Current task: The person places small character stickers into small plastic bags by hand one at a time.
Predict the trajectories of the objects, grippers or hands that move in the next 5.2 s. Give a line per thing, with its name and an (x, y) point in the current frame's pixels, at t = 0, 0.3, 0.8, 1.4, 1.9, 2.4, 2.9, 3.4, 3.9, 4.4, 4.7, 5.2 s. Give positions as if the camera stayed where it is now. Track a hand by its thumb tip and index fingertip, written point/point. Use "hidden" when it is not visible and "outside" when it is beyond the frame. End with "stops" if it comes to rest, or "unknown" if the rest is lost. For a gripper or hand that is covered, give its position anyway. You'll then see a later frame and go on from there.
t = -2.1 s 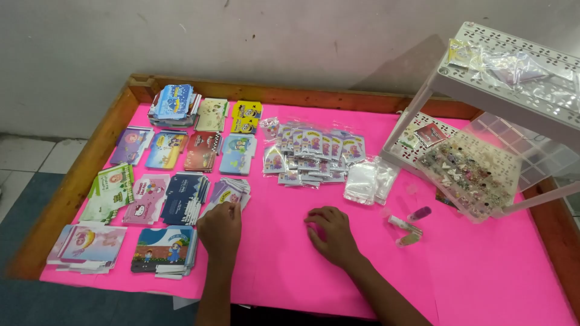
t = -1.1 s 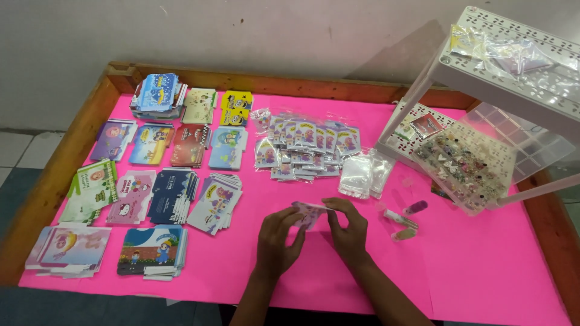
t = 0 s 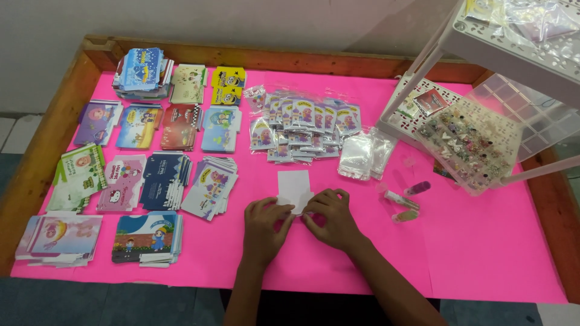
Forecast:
left hand: (292, 216)/(292, 209) (293, 215)/(292, 209) (291, 213)/(291, 207) (286, 211)/(289, 208) (304, 214)/(293, 206) (283, 215)/(292, 208) (295, 214)/(295, 211) (280, 218)/(282, 220) (300, 226)/(293, 205) (293, 215)/(295, 215) (295, 215)/(297, 211) (297, 213)/(291, 213)
right hand: (304, 215)/(304, 215) (304, 214)/(304, 212) (305, 212)/(305, 206) (311, 211)/(308, 207) (311, 212)/(309, 208) (313, 213)/(309, 209) (324, 209)/(306, 200) (308, 218)/(303, 213) (306, 211)/(304, 211) (304, 219)/(305, 214) (307, 216)/(309, 213) (308, 216)/(311, 213)

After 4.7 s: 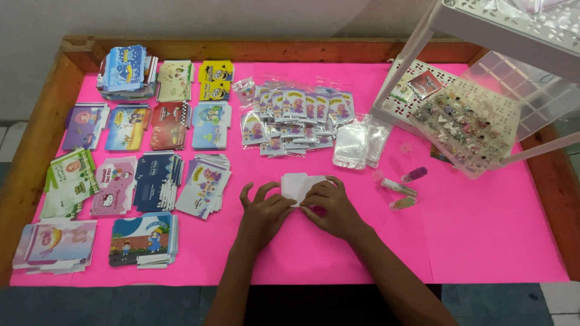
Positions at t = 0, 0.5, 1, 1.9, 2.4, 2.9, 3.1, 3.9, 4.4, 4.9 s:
left hand: (291, 208)/(292, 205) (293, 207)/(287, 207) (291, 204)/(289, 200) (295, 204)/(289, 198) (269, 195)/(278, 188) (284, 202)/(287, 193) (280, 200)/(284, 191) (283, 206)/(284, 187) (288, 205)/(283, 189) (290, 208)/(280, 194)
right hand: (303, 209)/(304, 206) (304, 208)/(307, 206) (303, 203)/(305, 198) (305, 205)/(306, 202) (306, 206)/(308, 203) (307, 205)/(304, 201) (305, 212)/(296, 210) (317, 193)/(312, 186) (323, 186)/(328, 181) (312, 190)/(312, 180)

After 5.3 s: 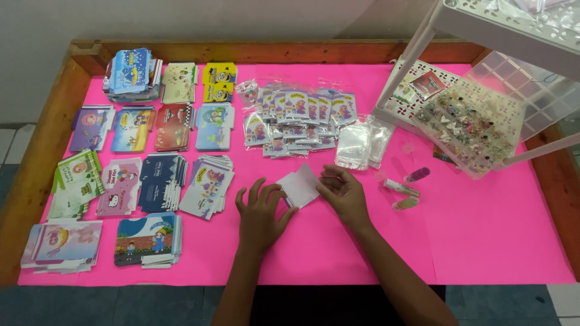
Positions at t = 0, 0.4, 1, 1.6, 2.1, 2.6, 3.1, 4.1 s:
left hand: (294, 208)/(284, 197) (286, 208)/(288, 202) (284, 210)/(291, 203) (285, 209)/(291, 204) (284, 209)/(291, 203) (283, 199)/(288, 194) (285, 198)/(285, 195) (296, 193)/(295, 177)
right hand: (317, 187)/(326, 166) (321, 191)/(315, 181) (304, 209)/(300, 197) (304, 210)/(299, 201) (302, 211)/(298, 202) (302, 207)/(298, 201) (300, 206)/(298, 202) (302, 210)/(298, 203)

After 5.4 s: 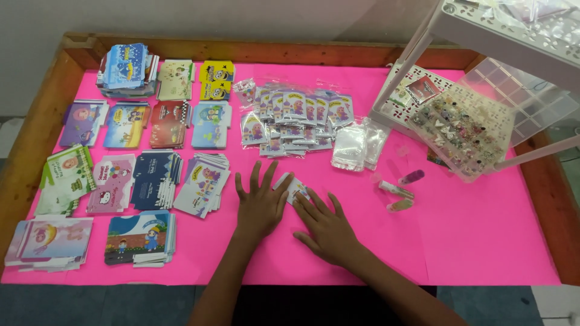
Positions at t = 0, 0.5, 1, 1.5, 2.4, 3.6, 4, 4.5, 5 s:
left hand: (286, 192)/(291, 176) (276, 192)/(288, 178) (271, 193)/(289, 177) (291, 194)/(299, 177) (292, 195)/(296, 173) (293, 194)/(294, 199) (290, 192)/(291, 198) stops
right hand: (293, 234)/(294, 204) (293, 239)/(293, 205) (292, 239)/(290, 205) (291, 238)/(289, 204) (305, 198)/(309, 187) (307, 189)/(305, 187) stops

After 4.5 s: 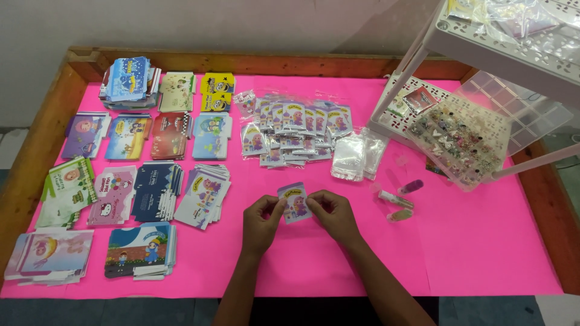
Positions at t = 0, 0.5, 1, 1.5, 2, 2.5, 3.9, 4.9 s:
yellow-green glue tube: (400, 215) (400, 215) (400, 215) (400, 215) (400, 215) (400, 215) hidden (386, 215)
left hand: (288, 199)/(288, 207) (289, 201)/(289, 203) (285, 201)/(286, 206) (284, 200)/(285, 205) (284, 201)/(285, 206) (284, 202)/(285, 206) (291, 214)/(284, 191) (288, 203)/(282, 198)
right hand: (305, 201)/(301, 202) (305, 200)/(303, 200) (339, 177)/(339, 171) (340, 172)/(341, 170) (338, 174)/(338, 169) (341, 175)/(339, 170) (310, 193)/(308, 187) (392, 218)/(388, 209)

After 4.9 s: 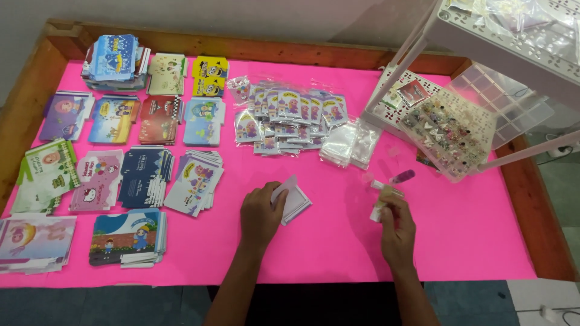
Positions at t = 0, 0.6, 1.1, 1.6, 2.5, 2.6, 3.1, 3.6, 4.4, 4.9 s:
yellow-green glue tube: (382, 205) (311, 204) (308, 208) (293, 224) (312, 195) (313, 198) (314, 197) (391, 196) (405, 209) (406, 210)
left hand: (285, 192)/(278, 187) (288, 197)/(283, 186) (287, 198)/(284, 188) (287, 201)/(285, 188) (286, 201)/(291, 190) (285, 200)/(290, 189) (285, 200)/(289, 189) (284, 200)/(289, 191) (290, 201)/(293, 202) (293, 213)/(295, 212)
right hand: (387, 208)/(383, 199) (304, 209)/(307, 199) (301, 215)/(307, 207) (286, 231)/(289, 219) (308, 201)/(308, 192) (310, 206)/(310, 196) (311, 204)/(311, 195) (386, 208)/(389, 193) (391, 214)/(406, 207) (386, 241)/(390, 234)

